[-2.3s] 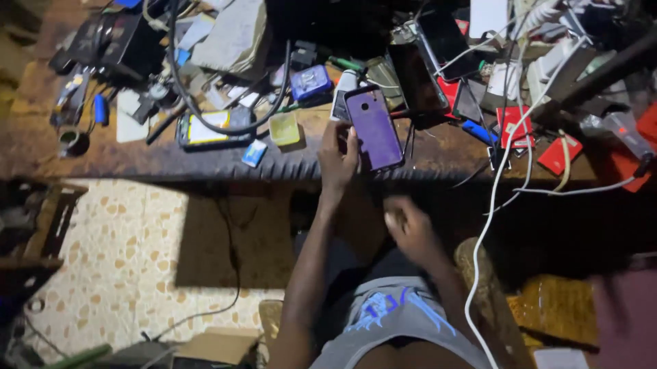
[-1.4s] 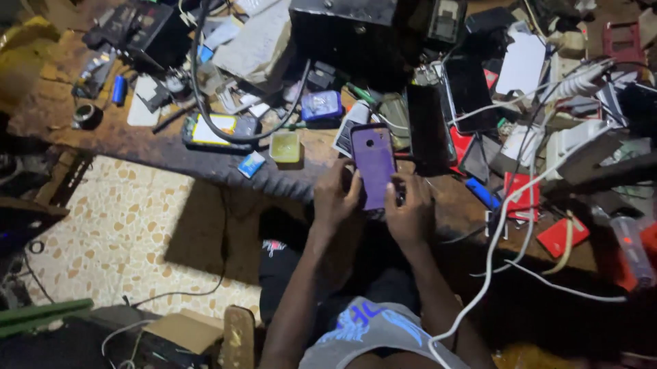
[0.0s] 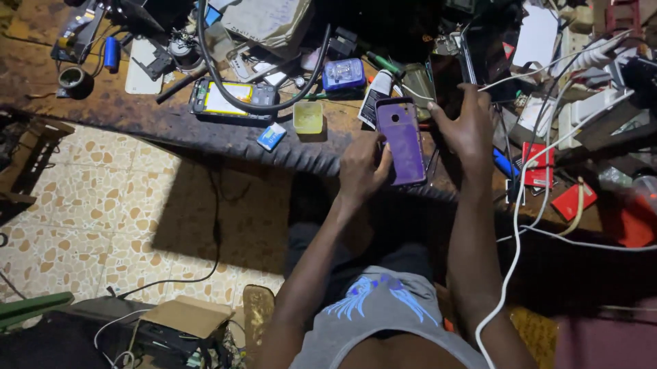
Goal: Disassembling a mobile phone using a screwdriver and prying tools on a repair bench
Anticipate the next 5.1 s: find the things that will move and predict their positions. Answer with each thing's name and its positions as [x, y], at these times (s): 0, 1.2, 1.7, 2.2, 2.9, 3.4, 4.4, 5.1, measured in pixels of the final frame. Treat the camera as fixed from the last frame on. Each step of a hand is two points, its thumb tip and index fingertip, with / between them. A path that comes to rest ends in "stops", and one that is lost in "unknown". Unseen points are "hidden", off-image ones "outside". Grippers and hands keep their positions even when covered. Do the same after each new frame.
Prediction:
black phone with exposed battery: [448, 90] [496, 139] [454, 146] [453, 146] [450, 149] [387, 167] [387, 151] [380, 150]
green screwdriver: [385, 64] [385, 64] [385, 64] [385, 64] [385, 64] [385, 64] [384, 62] [474, 153]
left hand: [388, 145]/[386, 140] [386, 147]/[385, 143] [391, 143]/[391, 141] [385, 155]/[384, 143] [396, 145]/[400, 135] [383, 165]/[412, 157] [384, 191]/[352, 135] [375, 159]/[393, 150]
right hand: [430, 108]/[459, 88] [513, 153]/[501, 134] [488, 155]/[465, 138] [484, 152]/[461, 135] [486, 160]/[440, 144] [451, 167]/[436, 162] [397, 67]/[399, 58] [486, 154]/[487, 155]

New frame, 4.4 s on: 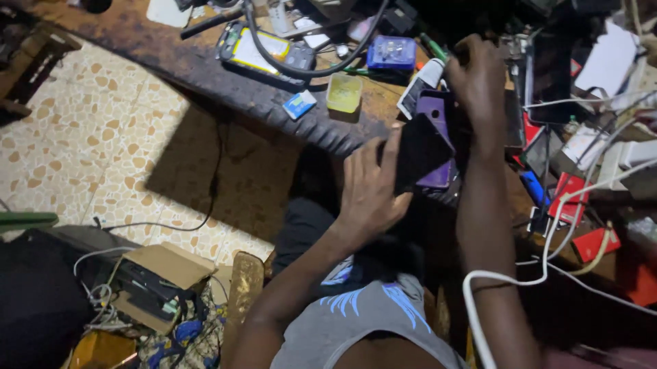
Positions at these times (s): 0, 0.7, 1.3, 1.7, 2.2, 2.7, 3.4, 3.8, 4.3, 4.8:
purple phone case: [435, 138] [435, 138] [435, 138] [435, 138] [435, 138] [435, 138] [435, 138] [435, 138] [417, 113] [379, 105]
black phone with exposed battery: [421, 152] [410, 147] [423, 132] [421, 132] [428, 129] [443, 119] [463, 97] [454, 103] [409, 79] [458, 77]
green screwdriver: [437, 50] [514, 176] [438, 198] [438, 200] [449, 201] [469, 190] [489, 165] [484, 175] [430, 159] [480, 147]
left hand: [408, 194]/[393, 127] [407, 157]/[427, 152] [382, 102]/[444, 119] [381, 101]/[446, 125] [426, 121]/[453, 136] [441, 138]/[459, 130] [465, 115]/[483, 107] [456, 121]/[464, 109] [410, 95]/[421, 82] [460, 67]/[473, 95]
right hand: [453, 60]/[458, 50] [532, 181]/[530, 182] [460, 205]/[455, 201] [460, 206]/[454, 203] [467, 206]/[472, 205] [471, 199]/[477, 193] [508, 178]/[507, 174] [489, 185]/[498, 172] [438, 171]/[437, 164] [491, 157]/[492, 153]

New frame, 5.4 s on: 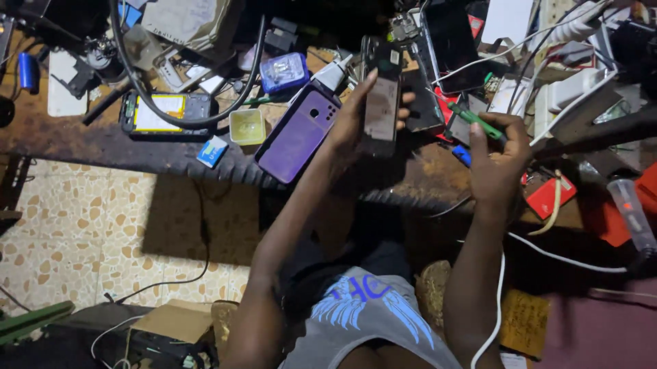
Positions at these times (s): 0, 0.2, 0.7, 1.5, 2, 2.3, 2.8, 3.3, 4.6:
black phone with exposed battery: [381, 98] [392, 112] [392, 113] [337, 139] [348, 138] [363, 128] [340, 142] [326, 159] [326, 201]
green screwdriver: [478, 123] [469, 126] [481, 135] [445, 112] [432, 111] [432, 114] [418, 140] [401, 164] [425, 111]
black phone back cover with copper patch: [421, 100] [421, 100] [421, 100] [406, 86] [402, 86] [405, 85] [378, 102] [354, 118] [347, 145]
left hand: [375, 70]/[405, 84] [390, 92]/[411, 104] [396, 89]/[415, 103] [334, 125]/[358, 136] [351, 122]/[370, 134] [369, 115]/[381, 121] [354, 145]/[359, 136] [333, 158]/[342, 165] [329, 199]/[345, 206]
right hand: [479, 125]/[484, 119] [469, 127]/[475, 120] [489, 133]/[490, 127] [435, 116]/[442, 112] [424, 115]/[432, 111] [423, 119]/[427, 117] [406, 142]/[413, 137] [392, 166]/[406, 163] [421, 123]/[432, 119]

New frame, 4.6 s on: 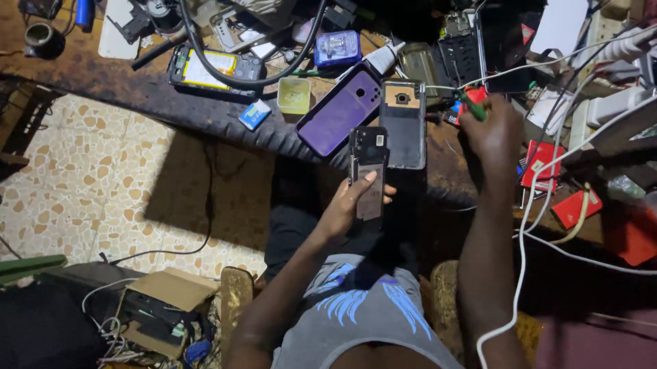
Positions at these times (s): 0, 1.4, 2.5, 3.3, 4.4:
black phone with exposed battery: [369, 176] [375, 166] [389, 138] [385, 146] [368, 148]
green screwdriver: [473, 107] [468, 57] [508, 52] [514, 43] [479, 197]
olive translucent phone case: [417, 65] [436, 56] [457, 40] stops
left hand: [373, 174]/[385, 185] [380, 166]/[397, 182] [396, 134]/[405, 140] [392, 140]/[403, 149] [344, 128]/[393, 133]
right hand: [467, 117]/[478, 116] [463, 63]/[472, 58] [498, 57]/[508, 55] [483, 56]/[527, 43] [481, 195]/[488, 186]

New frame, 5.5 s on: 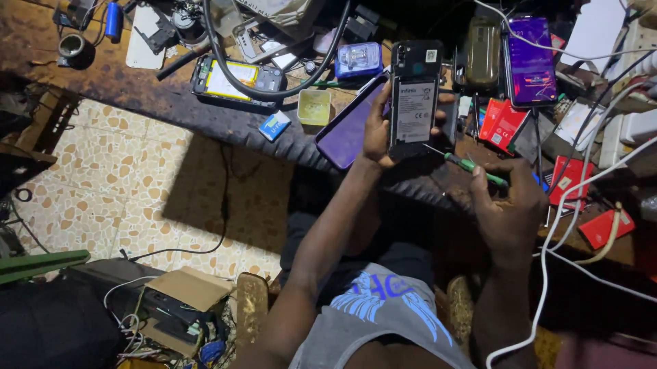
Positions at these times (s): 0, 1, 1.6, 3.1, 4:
black phone with exposed battery: [414, 99] [414, 98] [435, 64] [430, 77] [435, 79]
green screwdriver: [470, 167] [454, 152] [480, 129] [490, 136] [483, 138]
left hand: [387, 84]/[436, 83] [388, 86]/[434, 85] [412, 58]/[460, 52] [412, 60]/[454, 58] [415, 63]/[459, 64]
right hand: [482, 170]/[492, 171] [463, 166]/[463, 154] [497, 136]/[490, 129] [503, 147]/[504, 138] [491, 153]/[495, 136]

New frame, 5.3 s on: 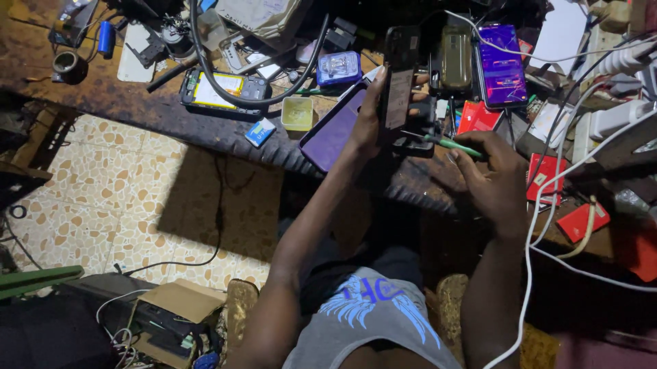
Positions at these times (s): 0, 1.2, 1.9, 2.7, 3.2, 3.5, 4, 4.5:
black phone with exposed battery: [398, 84] [392, 132] [391, 128] [401, 126] [393, 128] [392, 127] [391, 127] [390, 122]
green screwdriver: [452, 145] [464, 181] [461, 194] [439, 186] [457, 188] [458, 187] [456, 184] [446, 170]
left hand: [379, 72]/[420, 72] [367, 108]/[420, 118] [365, 105]/[425, 115] [387, 115]/[429, 111] [407, 138]/[421, 115] [411, 142]/[418, 111] [410, 142]/[416, 106] [391, 113]/[418, 106]
right hand: [454, 150]/[460, 140] [471, 181]/[480, 174] [468, 198]/[476, 194] [444, 191]/[446, 178] [457, 196]/[464, 183] [458, 195]/[465, 184] [456, 192]/[465, 181] [450, 181]/[456, 171]

